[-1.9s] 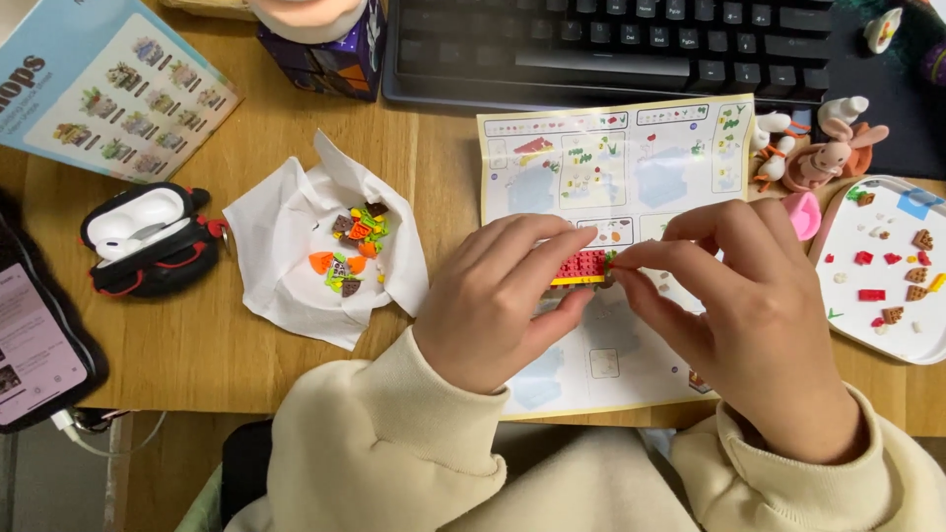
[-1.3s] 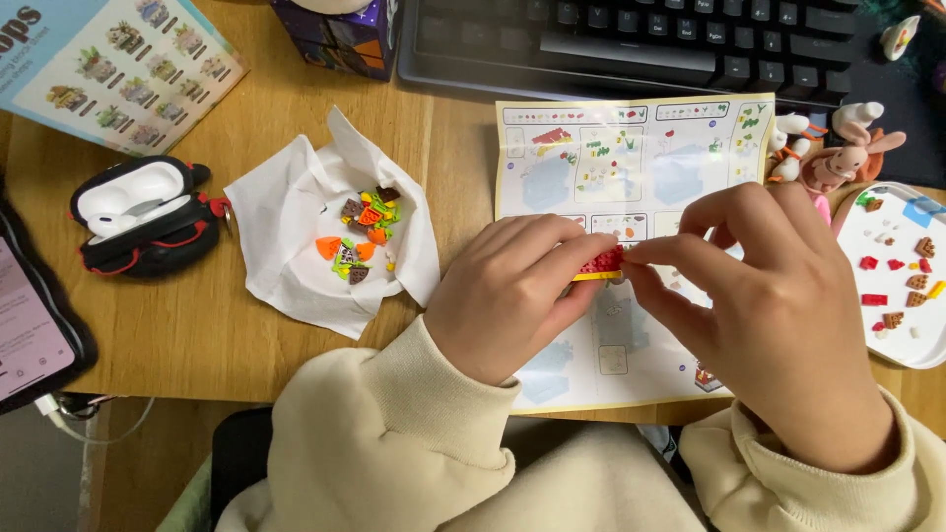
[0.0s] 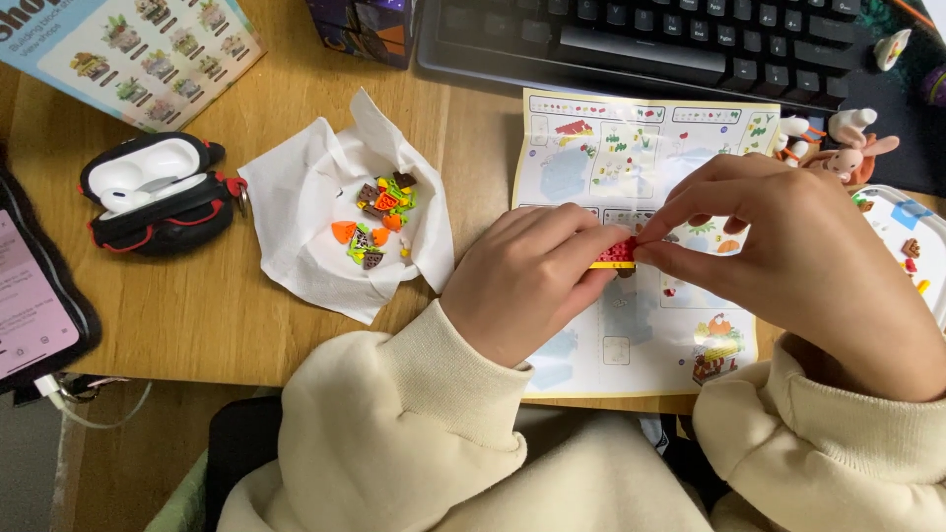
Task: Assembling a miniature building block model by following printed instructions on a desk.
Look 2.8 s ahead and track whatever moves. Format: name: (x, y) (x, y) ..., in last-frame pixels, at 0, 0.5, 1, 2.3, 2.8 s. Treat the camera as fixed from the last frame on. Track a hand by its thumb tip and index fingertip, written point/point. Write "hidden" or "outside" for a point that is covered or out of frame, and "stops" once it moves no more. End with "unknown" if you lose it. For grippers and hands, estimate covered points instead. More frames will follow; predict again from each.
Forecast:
red and yellow miniature block shop model: (615, 256) (614, 256) (609, 261) (621, 285) (638, 292)
left hand: (602, 260)/(623, 235) (603, 262)/(624, 234) (608, 266)/(629, 237) (616, 297)/(640, 262) (637, 307)/(651, 263)
right hand: (648, 251)/(645, 242) (644, 252)/(651, 245) (646, 261)/(649, 249) (644, 293)/(651, 264) (668, 296)/(684, 261)

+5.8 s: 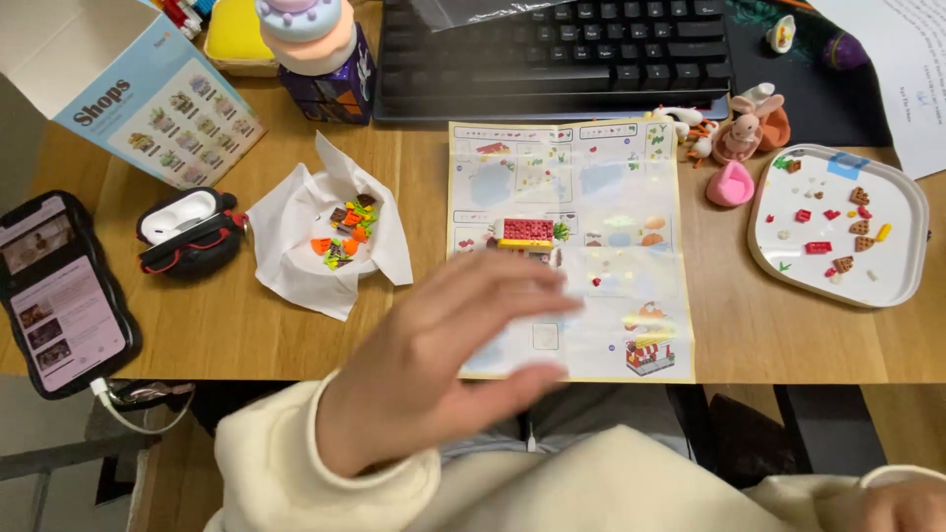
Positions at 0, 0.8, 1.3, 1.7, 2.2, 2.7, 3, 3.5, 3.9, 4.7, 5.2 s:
tiny red block piece: (596, 281) (596, 281) (596, 282) (552, 233) (549, 239) (551, 240) (570, 229) (560, 240) stops
left hand: (559, 385)/(574, 322) (543, 245)/(539, 200) (536, 245)/(534, 204) (542, 241)/(547, 228) (536, 239)/(544, 231) (540, 239)/(546, 232) (544, 246)/(539, 207) (537, 249)/(545, 222) stops
right hand: outside (635, 256)/(623, 244) (607, 289)/(596, 278) (560, 241)/(555, 229) (554, 240)/(559, 225) (560, 240)/(558, 229) (573, 229)/(571, 218) (570, 241)/(566, 227) (566, 238)/(564, 224) (565, 243)/(560, 228) (563, 240)/(561, 231)

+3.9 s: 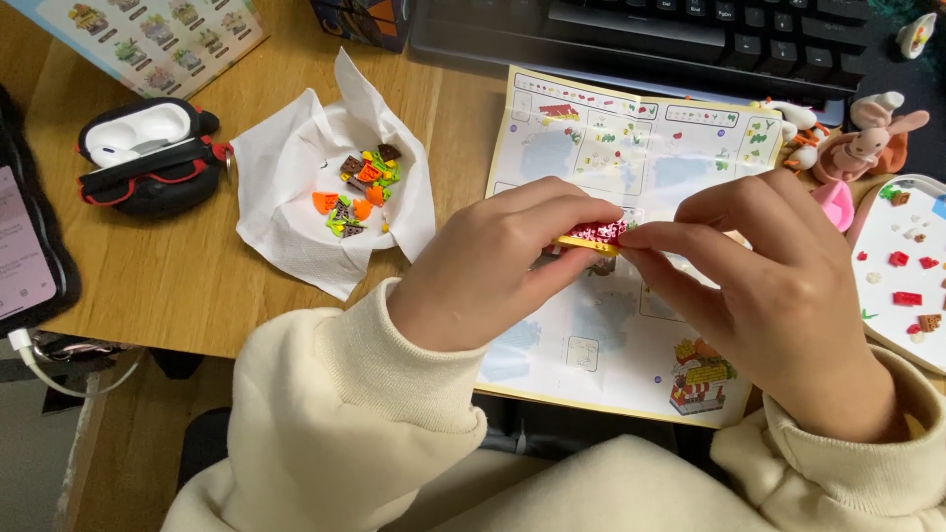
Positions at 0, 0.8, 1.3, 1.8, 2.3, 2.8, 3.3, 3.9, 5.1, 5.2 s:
tiny red block piece: hidden hidden hidden hidden (654, 281) (664, 268) (653, 238) (648, 241) (625, 233) (624, 234)
left hand: (597, 249)/(616, 217) (594, 251)/(617, 222) (591, 249)/(618, 220) (597, 247)/(618, 219) (594, 250)/(616, 222) (604, 258)/(624, 211) (639, 239)/(647, 235) (646, 246)/(643, 232) (604, 249)/(615, 214) (602, 245)/(615, 219)
right hand: (633, 240)/(638, 223) (629, 245)/(631, 227) (630, 243)/(632, 232) (640, 258)/(637, 243) (676, 303)/(666, 274) (675, 275)/(667, 263) (667, 243)/(639, 239) (657, 241)/(645, 236) (635, 238)/(641, 223) (635, 234)/(644, 221)

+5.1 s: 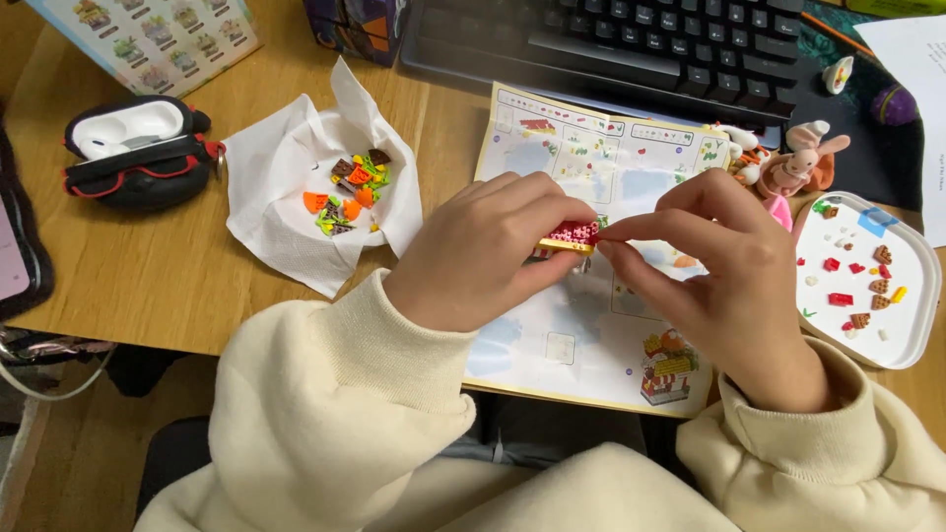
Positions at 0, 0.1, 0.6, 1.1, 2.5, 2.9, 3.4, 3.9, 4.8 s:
right hand: (605, 243)/(611, 229) (606, 240)/(613, 227) (600, 241)/(608, 223) (598, 232)/(610, 236) (602, 243)/(601, 237) (600, 243)/(605, 237) (599, 244)/(605, 242) (595, 271)/(607, 232) (589, 270)/(600, 224)

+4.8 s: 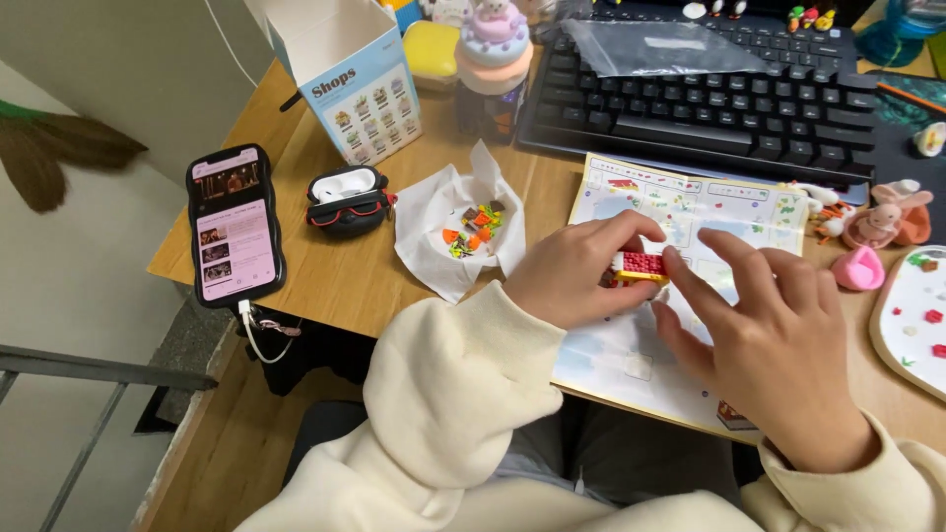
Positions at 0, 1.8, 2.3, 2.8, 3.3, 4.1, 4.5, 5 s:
light blue Shops cardboard box: (352, 86) (352, 86) (352, 86) (352, 86) (326, 79) (320, 84) stops
left hand: (655, 286)/(654, 242) (226, 182)/(231, 157) unknown
right hand: (660, 296)/(669, 256) (708, 278)/(710, 254) (709, 277)/(707, 256) (719, 283)/(716, 261) (707, 276)/(701, 260) stops

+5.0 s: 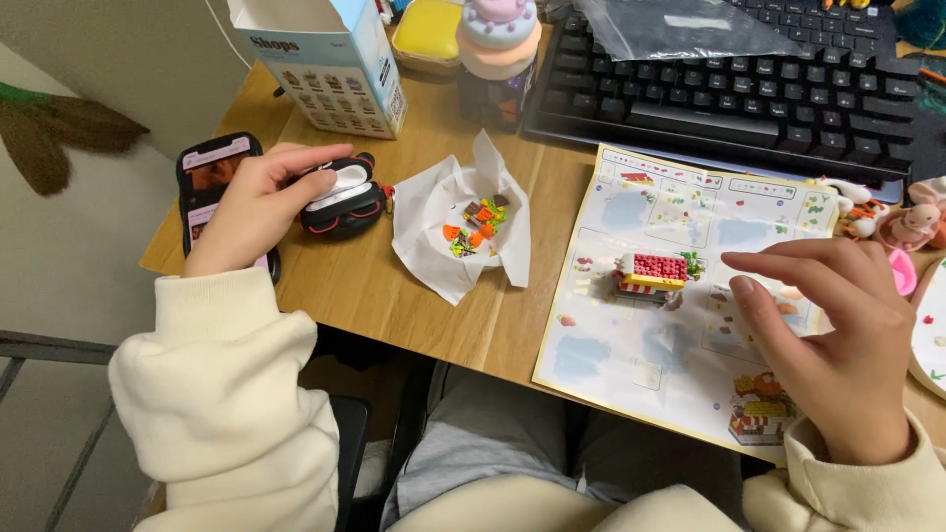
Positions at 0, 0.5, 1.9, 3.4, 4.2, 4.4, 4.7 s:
black earbud case with red glasses: (343, 198) (345, 197) (348, 199) (343, 196) (391, 305) (379, 314) (383, 320)
right hand: (739, 277)/(735, 262) (739, 279)/(733, 261) (756, 287)/(747, 269) (759, 373)/(747, 334) (403, 345)/(403, 283) (393, 351)/(397, 295) (388, 361)/(398, 296)

